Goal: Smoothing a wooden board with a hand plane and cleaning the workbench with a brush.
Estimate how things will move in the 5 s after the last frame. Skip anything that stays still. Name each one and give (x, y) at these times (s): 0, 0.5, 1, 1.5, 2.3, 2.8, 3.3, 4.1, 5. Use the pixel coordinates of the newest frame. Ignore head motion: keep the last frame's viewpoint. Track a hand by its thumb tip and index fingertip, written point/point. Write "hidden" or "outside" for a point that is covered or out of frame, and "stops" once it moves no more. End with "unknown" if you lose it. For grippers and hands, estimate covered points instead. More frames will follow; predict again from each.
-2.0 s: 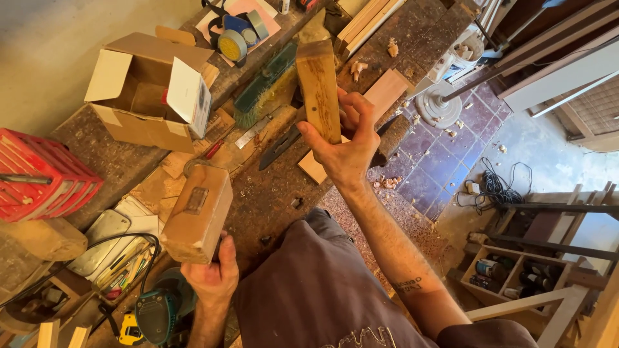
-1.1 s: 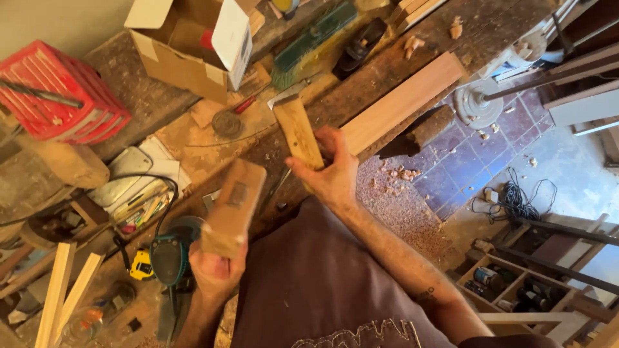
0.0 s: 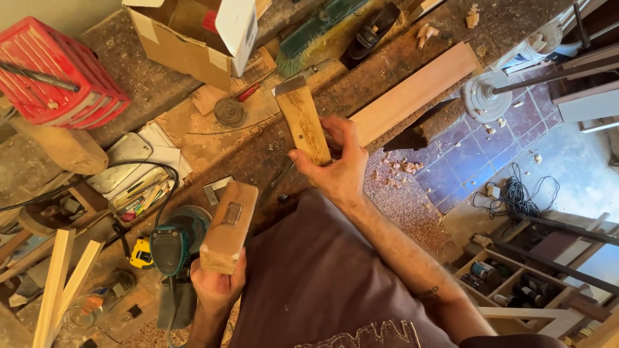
wooden hand plane: (304, 122) (309, 120) (333, 113) (336, 115) (335, 97) (321, 148) (347, 151) (340, 139) (513, 6)
wooden mallet: (228, 228) (220, 224) (245, 235) (290, 207) (332, 191) (284, 118) (174, 134) (190, 113) (190, 113)
left hand: (243, 250)/(228, 241) (239, 248)/(224, 235) (252, 264)/(211, 247) (283, 243)/(269, 245) (305, 216)/(284, 208) (269, 172)/(253, 171) (200, 172)/(175, 160) (347, 150)/(342, 114) (513, 22)/outside
right hand: (291, 152)/(325, 122) (298, 149)/(324, 115) (352, 109)/(327, 109) (355, 113)/(319, 102) (361, 85)/(308, 86) (331, 129)/(315, 124) (363, 142)/(336, 133) (365, 142)/(357, 146) (549, 14)/(538, 19)

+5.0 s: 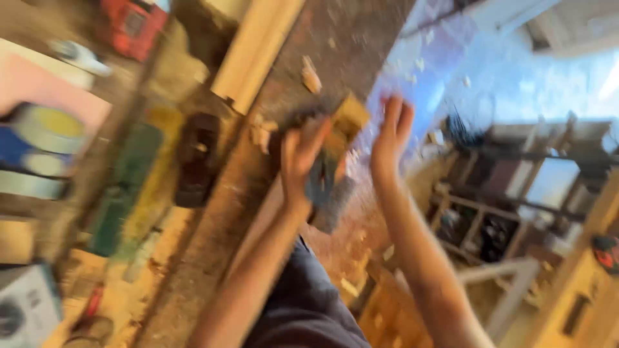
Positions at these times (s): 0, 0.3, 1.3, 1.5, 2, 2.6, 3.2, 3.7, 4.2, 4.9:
wooden hand plane: (334, 150) (284, 278) outside outside outside outside outside (234, 299) (312, 175) outside
left hand: (344, 165)/(325, 128) outside/(217, 328) outside outside outside outside outside (239, 315)/(223, 285) (312, 194)/(301, 159) outside
right hand: (389, 106)/(381, 104) (292, 267)/(272, 251) outside outside outside outside outside (253, 267)/(260, 245) (344, 135)/(343, 125) outside

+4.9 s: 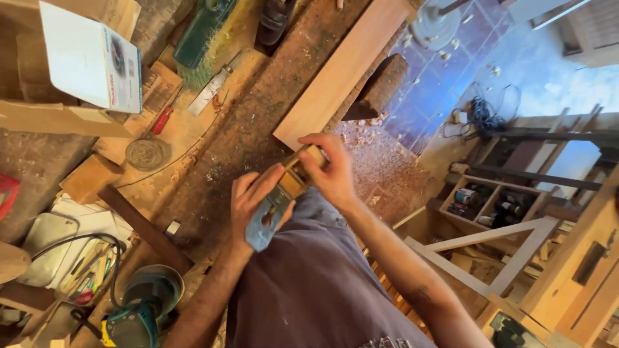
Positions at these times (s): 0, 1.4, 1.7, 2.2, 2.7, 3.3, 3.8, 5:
wooden hand plane: (284, 189) (340, 69) (281, 151) (394, 16) (366, 47) (304, 115) outside outside
left hand: (292, 196)/(282, 165) (350, 71)/(349, 39) (292, 153)/(290, 119) (393, 31)/(394, 2) (377, 50)/(372, 16) (311, 122)/(306, 95) outside outside
right hand: (300, 151)/(303, 138) (376, 31)/(364, 48) (306, 113)/(308, 124) outside (392, 7)/(385, 18) (322, 77)/(321, 83) outside outside

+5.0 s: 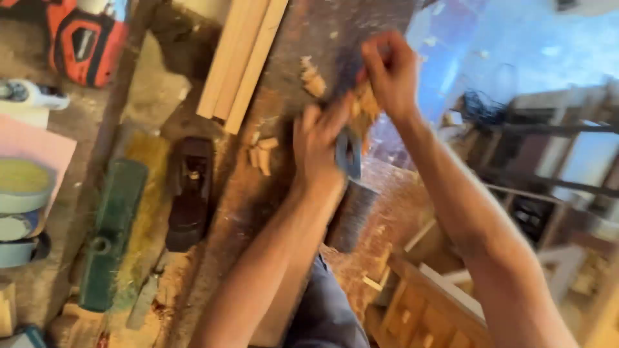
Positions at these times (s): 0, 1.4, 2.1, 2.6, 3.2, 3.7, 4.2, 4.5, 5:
wooden hand plane: (357, 126) (336, 114) outside (273, 293) (293, 283) outside (334, 171) (337, 186) outside
left hand: (354, 134)/(342, 93) (327, 121)/(329, 94) outside (272, 268)/(262, 248) (305, 294)/(291, 264) outside (339, 170)/(322, 130) (347, 220)/(333, 183) outside
right hand: (354, 41)/(357, 47) (336, 32)/(339, 42) outside (305, 209)/(300, 219) (319, 208)/(310, 210) outside (354, 79)/(349, 92) (373, 106)/(353, 115) outside

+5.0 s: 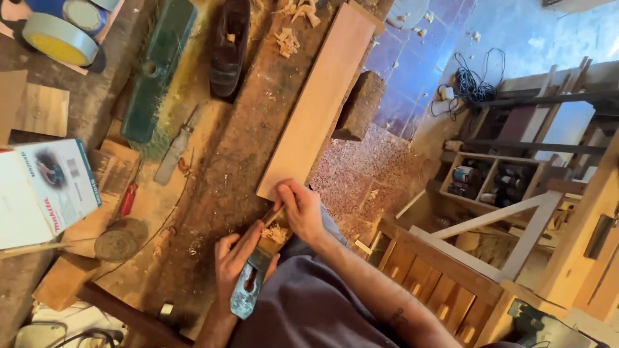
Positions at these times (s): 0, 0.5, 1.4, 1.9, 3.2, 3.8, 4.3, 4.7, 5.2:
wooden hand plane: (264, 252) (328, 75) (247, 233) (315, 68) (250, 181) outside (290, 166) (234, 256) (199, 316)
left hand: (278, 251)/(260, 221) (313, 79)/(320, 58) (260, 236)/(238, 204) (320, 50)/(314, 30) (262, 183)/(254, 147) outside (297, 175)/(281, 136) (253, 257)/(216, 227) (223, 315)/(176, 299)
right hand: (282, 184)/(275, 194) (354, 22)/(346, 17) (250, 174)/(249, 176) (331, 20)/(333, 27) (256, 130)/(255, 132) outside (323, 110)/(311, 82) (342, 39)/(355, 1) (286, 210)/(262, 177)

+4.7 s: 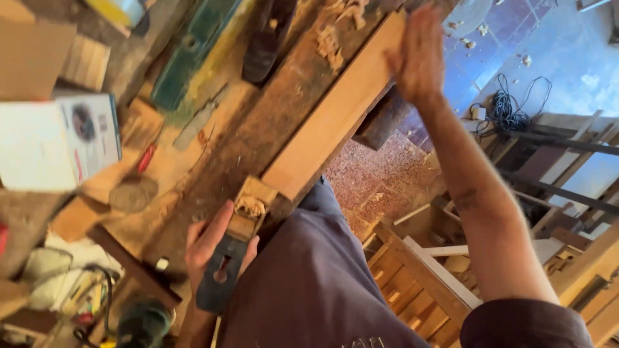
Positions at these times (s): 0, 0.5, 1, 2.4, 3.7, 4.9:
wooden hand plane: (239, 232) (198, 275) (193, 299) (414, 50) outside (393, 34)
left hand: (255, 236)/(229, 203) (219, 279)/(182, 256) (214, 296)/(173, 280) (404, 54)/(404, 16) (433, 13)/(429, 3) (379, 54)/(381, 9)
right hand: (385, 48)/(408, 13) (293, 198)/(278, 163) (305, 158)/(327, 118) outside/(441, 11) outside/(467, 3) (431, 8)/(426, 24)

